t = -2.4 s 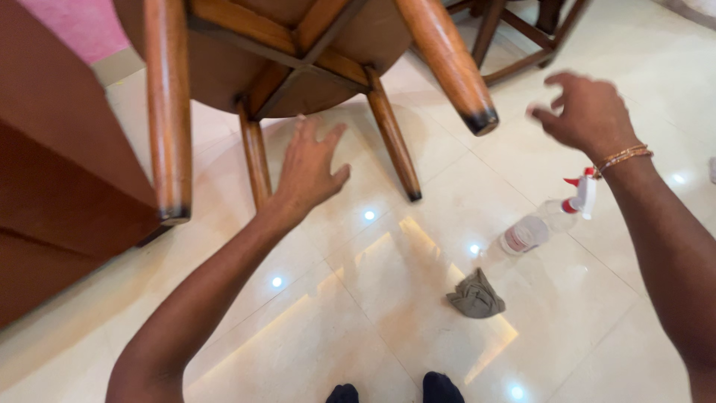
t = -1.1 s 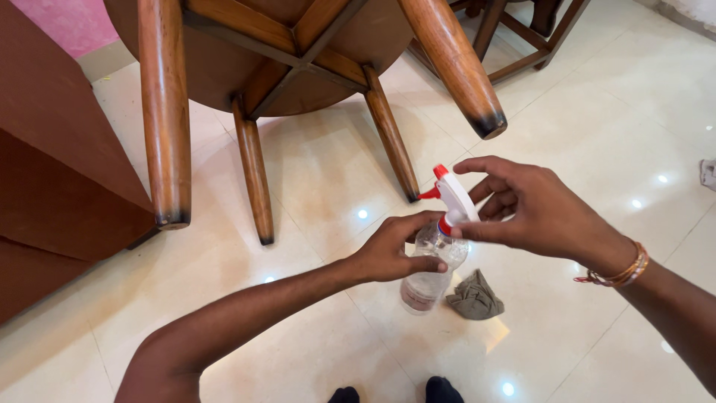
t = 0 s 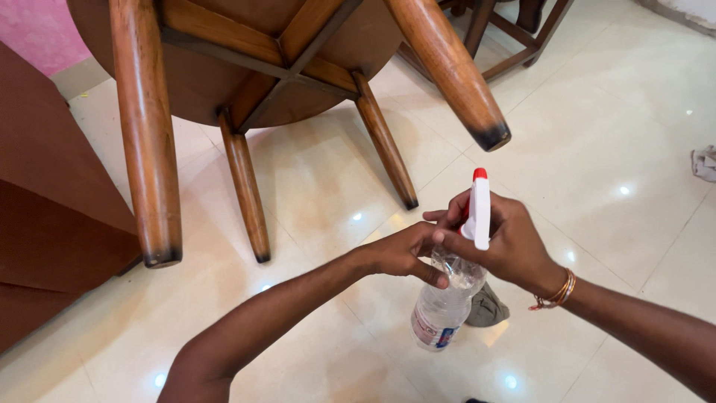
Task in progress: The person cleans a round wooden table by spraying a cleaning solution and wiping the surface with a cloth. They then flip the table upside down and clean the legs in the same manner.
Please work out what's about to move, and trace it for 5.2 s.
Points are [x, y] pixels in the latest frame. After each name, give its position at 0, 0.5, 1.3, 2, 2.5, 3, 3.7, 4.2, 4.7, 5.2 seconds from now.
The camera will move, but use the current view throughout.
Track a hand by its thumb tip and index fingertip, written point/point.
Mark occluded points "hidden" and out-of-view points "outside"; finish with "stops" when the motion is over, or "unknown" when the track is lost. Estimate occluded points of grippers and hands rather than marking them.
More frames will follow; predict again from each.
clear spray bottle with red and white trigger: [456, 272] [467, 272] [460, 246] [450, 229] [457, 219] [488, 246] [509, 273] [478, 279] [364, 350] [291, 367]
left hand: [447, 288]/[475, 252] [451, 284]/[475, 234] [452, 252]/[463, 201] [447, 228]/[456, 186] [454, 217]/[461, 172] [491, 246]/[486, 191] [504, 279]/[500, 233] [474, 295]/[473, 252] [385, 345]/[363, 297] [319, 346]/[294, 304]
right hand: [439, 239]/[447, 221] [441, 247]/[441, 207] [431, 193]/[441, 187] [423, 168]/[429, 155] [435, 147]/[441, 137] [472, 176]/[476, 176] [487, 226]/[497, 222] [449, 243]/[461, 230] [315, 328]/[317, 303] [233, 355]/[249, 325]

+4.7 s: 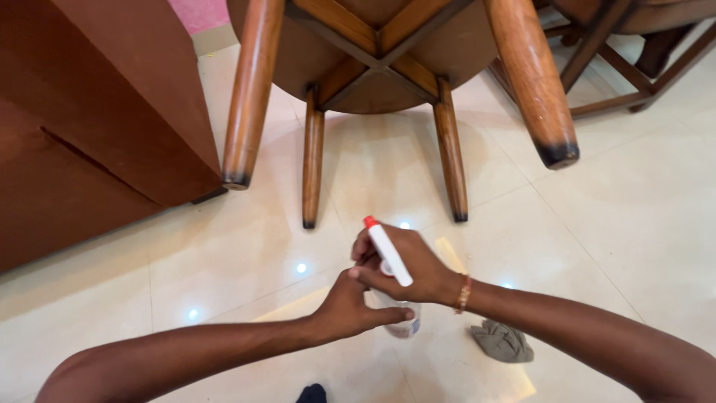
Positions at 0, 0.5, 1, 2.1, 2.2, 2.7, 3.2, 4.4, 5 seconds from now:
clear spray bottle with red and white trigger: [394, 300] [338, 292] [320, 286] [439, 232] [455, 234] [463, 248] stops
grey cleaning cloth: [502, 341] [502, 341] [502, 341] [502, 341] [502, 341] [499, 339] [494, 315] [585, 61] [558, 65]
left hand: [408, 318]/[400, 272] [348, 301]/[336, 259] [327, 291]/[318, 239] [457, 250]/[445, 204] [470, 254]/[459, 211] [474, 266]/[466, 225] [448, 262]/[452, 224] [544, 55]/[550, 31] [546, 57]/[546, 40]
right hand: [353, 277]/[360, 258] [279, 274]/[298, 256] [255, 263]/[271, 241] [454, 260]/[463, 231] [482, 287]/[487, 258] [502, 337]/[495, 322] [503, 317]/[507, 299] [556, 61]/[554, 52] [574, 64]/[562, 55]

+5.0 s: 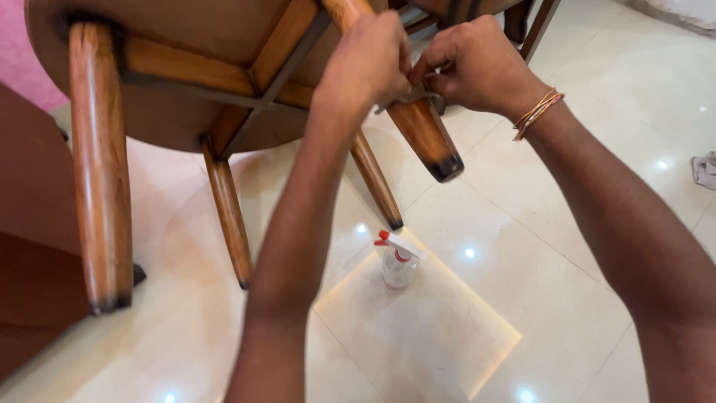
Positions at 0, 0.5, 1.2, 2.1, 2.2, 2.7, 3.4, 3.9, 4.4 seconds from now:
grey cleaning cloth: [412, 94] [414, 92] [436, 125] [466, 144] [467, 148] [469, 166] [418, 90] [437, 138] [387, 64]
left hand: [407, 79]/[401, 64] [415, 88]/[401, 90] [431, 146]/[419, 143] [442, 173]/[445, 163] [449, 182]/[448, 166] [437, 203]/[436, 194] [387, 91]/[402, 81] [416, 154]/[415, 146] [361, 68]/[366, 62]
right hand: [432, 82]/[419, 76] [425, 82]/[414, 73] [440, 142]/[433, 127] [467, 168]/[446, 147] [466, 180]/[448, 156] [469, 184]/[453, 187] [414, 85]/[410, 77] [437, 153]/[426, 136] [384, 61]/[381, 50]

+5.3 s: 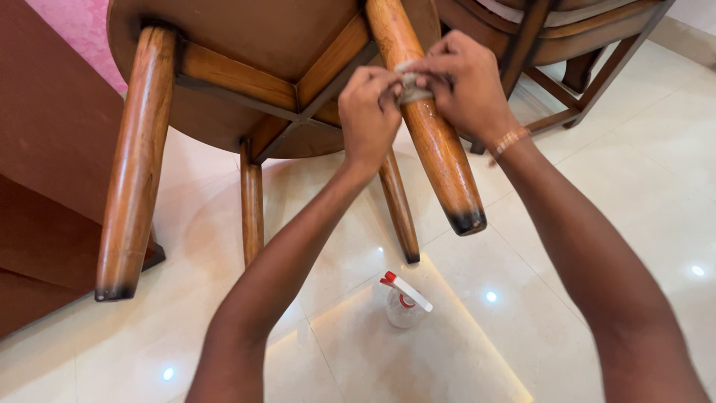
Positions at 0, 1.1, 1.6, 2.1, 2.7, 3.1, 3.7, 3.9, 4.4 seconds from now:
grey cleaning cloth: [412, 85] hidden [445, 166] [454, 207] [398, 144] [393, 75] [421, 132] [433, 155] [468, 224]
left hand: [391, 84]/[399, 75] [458, 72]/[462, 62] [481, 196]/[486, 187] [428, 220]/[433, 204] [396, 154]/[403, 139] [376, 78]/[380, 67] [458, 131]/[464, 120] [477, 182]/[487, 175] [439, 236]/[444, 221]
right hand: [423, 75]/[410, 65] [442, 93]/[430, 80] [468, 191]/[460, 172] [480, 207]/[454, 195] [387, 131]/[385, 126] [402, 59]/[398, 54] [447, 145]/[438, 123] [462, 179]/[458, 162] [485, 228]/[468, 211]

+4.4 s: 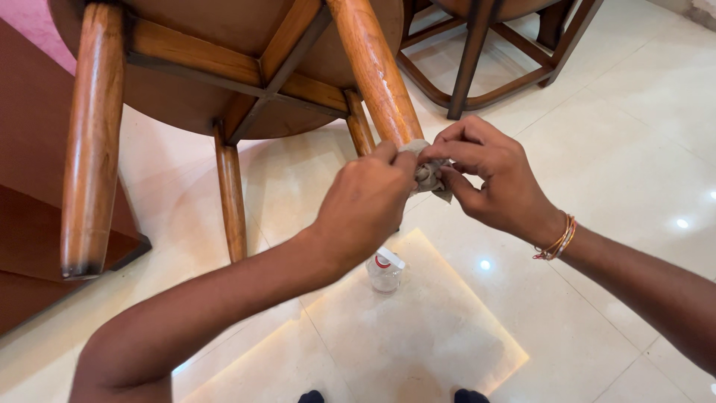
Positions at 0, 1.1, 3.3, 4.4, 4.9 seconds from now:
grey cleaning cloth: [427, 170] [366, 38] [368, 44] [396, 110] [386, 81]
right hand: [445, 172]/[425, 156] [389, 32]/[396, 33] [397, 55]/[389, 46] [419, 112]/[404, 97] unknown

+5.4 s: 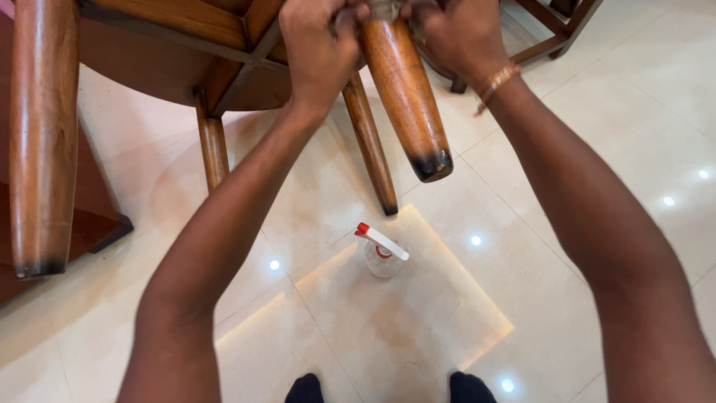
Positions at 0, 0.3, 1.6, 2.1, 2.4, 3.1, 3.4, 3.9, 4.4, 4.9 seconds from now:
grey cleaning cloth: [387, 9] [421, 106] [345, 17] [402, 161] [427, 109] [397, 127] [390, 132] [437, 221] [468, 280] [437, 288]
left hand: [353, 13]/[363, 8] [388, 112]/[405, 102] [345, 39]/[346, 29] [398, 164]/[394, 160] [400, 133]/[404, 108] unknown
right hand: [424, 6]/[402, 9] [446, 95]/[424, 92] outside [411, 138]/[391, 137] [458, 82]/[431, 85] [400, 28]/[392, 13] [431, 121]/[422, 117] [480, 202]/[473, 196] [471, 276]/[458, 275] [396, 279]/[392, 210]

